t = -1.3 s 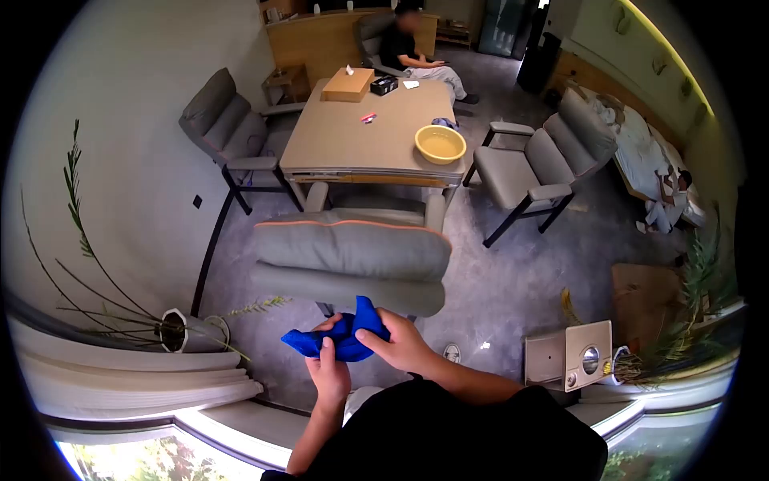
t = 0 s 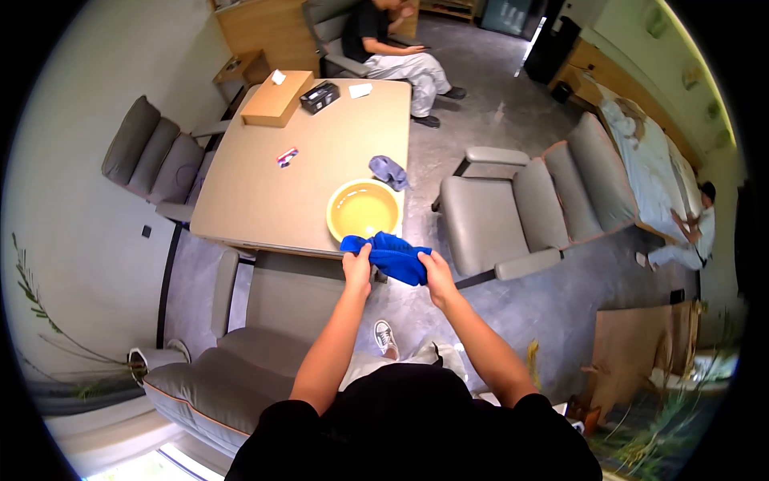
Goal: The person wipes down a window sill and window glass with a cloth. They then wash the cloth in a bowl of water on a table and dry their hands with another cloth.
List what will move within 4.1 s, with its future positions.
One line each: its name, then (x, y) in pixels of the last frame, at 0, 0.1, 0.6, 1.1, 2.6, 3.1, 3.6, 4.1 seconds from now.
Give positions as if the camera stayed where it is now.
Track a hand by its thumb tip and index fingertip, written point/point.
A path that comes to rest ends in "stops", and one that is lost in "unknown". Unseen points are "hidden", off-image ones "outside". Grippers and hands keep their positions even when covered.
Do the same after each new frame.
bright blue cloth: (389, 257) (379, 236) (361, 205) (363, 217) (366, 222) (358, 200) (362, 212) (368, 215)
left hand: (367, 243)/(363, 239) (351, 229)/(348, 225) (364, 216)/(356, 208) (351, 214)/(357, 222) (349, 213)/(360, 216) (350, 213)/(353, 216) (353, 204)/(364, 208) (364, 217)/(359, 212)
right hand: (420, 253)/(414, 254) (410, 229)/(408, 231) (378, 214)/(371, 197) (358, 203)/(359, 209) (355, 207)/(355, 216) (361, 205)/(360, 191) (365, 217)/(356, 208) (367, 204)/(359, 215)

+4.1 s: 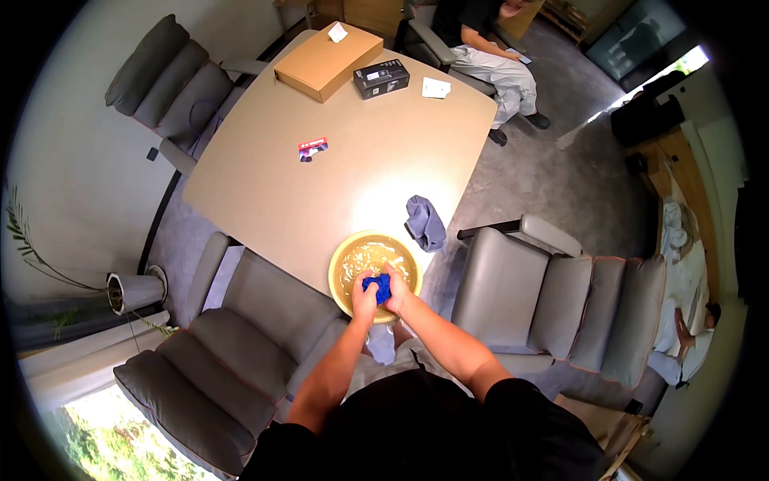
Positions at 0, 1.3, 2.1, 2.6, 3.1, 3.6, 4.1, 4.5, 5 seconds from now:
grey-purple cloth: (424, 224) (424, 224) (424, 224) (420, 216) (412, 263) (441, 250) (458, 252) (429, 249) (408, 252)
left hand: (374, 283)/(371, 273) (368, 270)/(378, 268) (364, 266)/(374, 267) (374, 268)/(367, 268) (412, 244)/(413, 238) (436, 258)/(436, 254) (447, 249)/(436, 241) (429, 241)/(447, 242) (395, 255)/(408, 244)
right hand: (384, 262)/(370, 272) (374, 269)/(371, 281) (371, 272)/(369, 263) (418, 232)/(432, 213) (425, 237)/(427, 242) (479, 225)/(470, 227) (490, 253)/(475, 267) (453, 251)/(434, 245) (433, 265)/(414, 254)

